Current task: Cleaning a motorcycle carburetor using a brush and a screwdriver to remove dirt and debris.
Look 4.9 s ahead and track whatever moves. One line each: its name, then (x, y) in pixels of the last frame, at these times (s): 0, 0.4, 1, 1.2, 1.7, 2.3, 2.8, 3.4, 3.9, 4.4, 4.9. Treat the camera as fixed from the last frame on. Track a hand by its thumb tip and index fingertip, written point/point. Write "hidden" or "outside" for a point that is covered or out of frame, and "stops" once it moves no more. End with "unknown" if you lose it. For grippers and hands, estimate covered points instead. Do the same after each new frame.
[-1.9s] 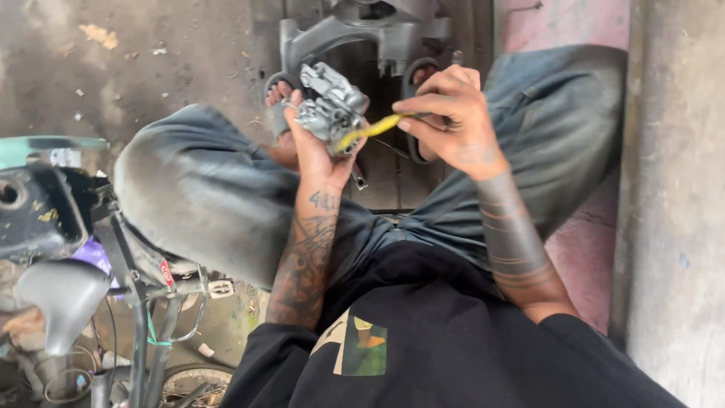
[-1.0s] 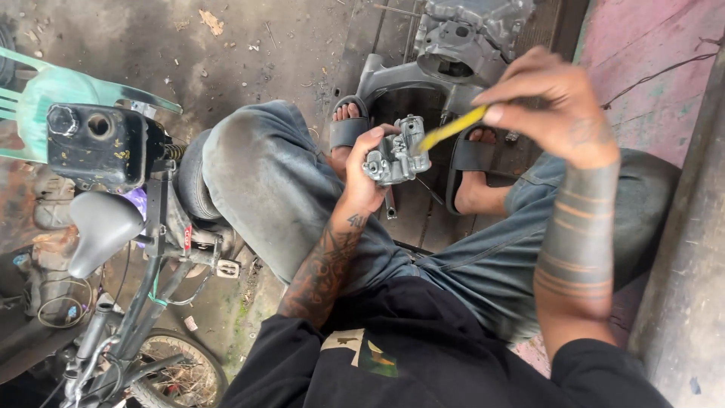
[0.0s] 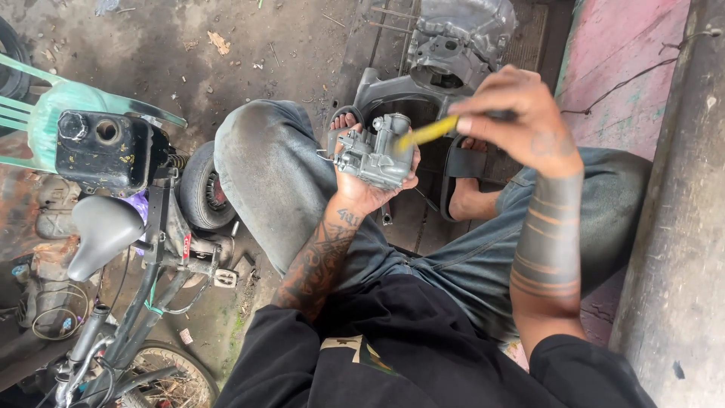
silver metal carburetor: (376, 154) (379, 151) (376, 151) (383, 150) (385, 160) (385, 154) (391, 162) (402, 168) (414, 174) (419, 160) (416, 152)
yellow-handled brush: (436, 129) (457, 104) (439, 124) (438, 133) (438, 138) (442, 126) (436, 135) (454, 134) (480, 126) (474, 120) (457, 143)
left hand: (356, 127)/(402, 124) (354, 124)/(405, 124) (353, 124)/(400, 124) (352, 127)/(408, 126) (367, 129)/(414, 136) (372, 123)/(420, 135) (382, 129)/(427, 143) (386, 133)/(432, 150) (400, 137)/(441, 152) (365, 108)/(438, 143) (368, 111)/(421, 132)
right hand: (456, 129)/(451, 112) (475, 113)/(473, 91) (458, 124)/(455, 103) (458, 131)/(452, 109) (464, 132)/(459, 113) (468, 125)/(464, 103) (458, 132)/(454, 112) (480, 132)/(476, 112) (502, 126)/(498, 97) (497, 123)/(493, 96) (478, 140)/(471, 116)

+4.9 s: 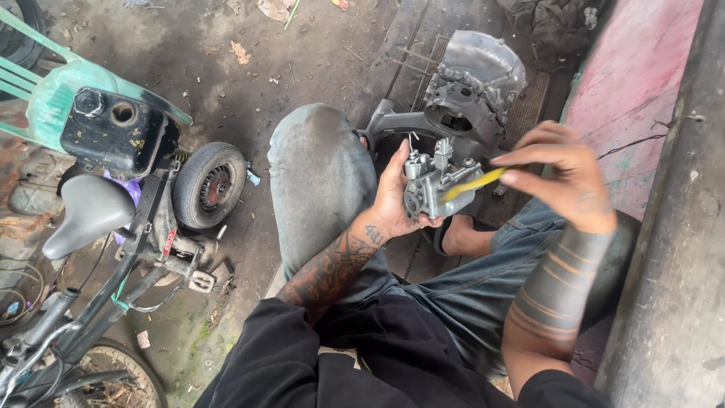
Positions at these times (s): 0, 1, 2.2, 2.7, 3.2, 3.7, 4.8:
silver metal carburetor: (438, 185) (431, 176) stops
yellow-handled brush: (480, 181) (474, 183) (487, 171) (488, 171) (491, 170) (491, 170) (481, 176)
left hand: (401, 140)/(446, 168) (392, 138)/(440, 163) (385, 125)/(441, 166) (387, 123)/(439, 166) (391, 137)/(439, 154) (390, 136)/(440, 156) (389, 126)/(441, 169)
right hand: (499, 183)/(497, 160) (498, 183)/(493, 166) (504, 170)/(508, 164) (505, 168)/(509, 160) (516, 176)/(511, 158) (513, 175)/(511, 157) (500, 171)/(499, 166)

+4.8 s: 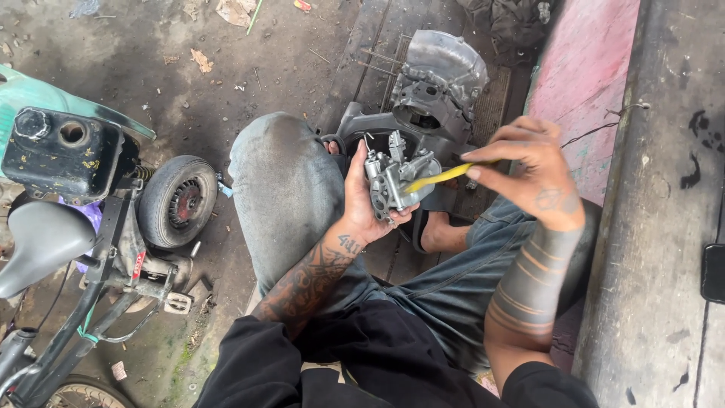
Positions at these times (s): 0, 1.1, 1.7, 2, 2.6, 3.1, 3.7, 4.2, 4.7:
right hand: (465, 169)/(463, 164) (461, 171)/(459, 165) (470, 164)/(468, 160) (469, 163)/(468, 158) (467, 167)/(467, 159) (478, 162)/(478, 156) (458, 173)/(458, 167) (466, 169)/(465, 164) (474, 171)/(472, 165)

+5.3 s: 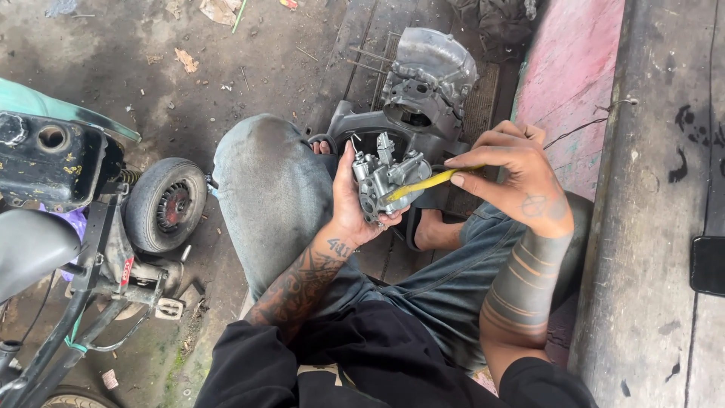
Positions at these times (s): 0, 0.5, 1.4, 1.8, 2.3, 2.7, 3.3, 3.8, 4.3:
yellow-handled brush: (429, 182) (437, 177) (448, 173) (434, 179) (435, 178) (456, 174) (528, 141) (482, 157) (459, 177)
left hand: (341, 130)/(398, 169) (343, 132)/(403, 169) (348, 142)/(401, 159) (347, 142)/(408, 161) (343, 143)/(408, 164) (345, 145)/(404, 172) (336, 144)/(406, 164) (337, 145)/(407, 169) (342, 145)/(401, 172)
right hand: (450, 177)/(450, 168) (457, 175)/(459, 168) (468, 177)/(464, 156) (456, 184)/(451, 166) (456, 182)/(454, 164) (478, 179)/(475, 159) (537, 149)/(543, 127) (499, 170)/(508, 141) (479, 183)/(476, 163)

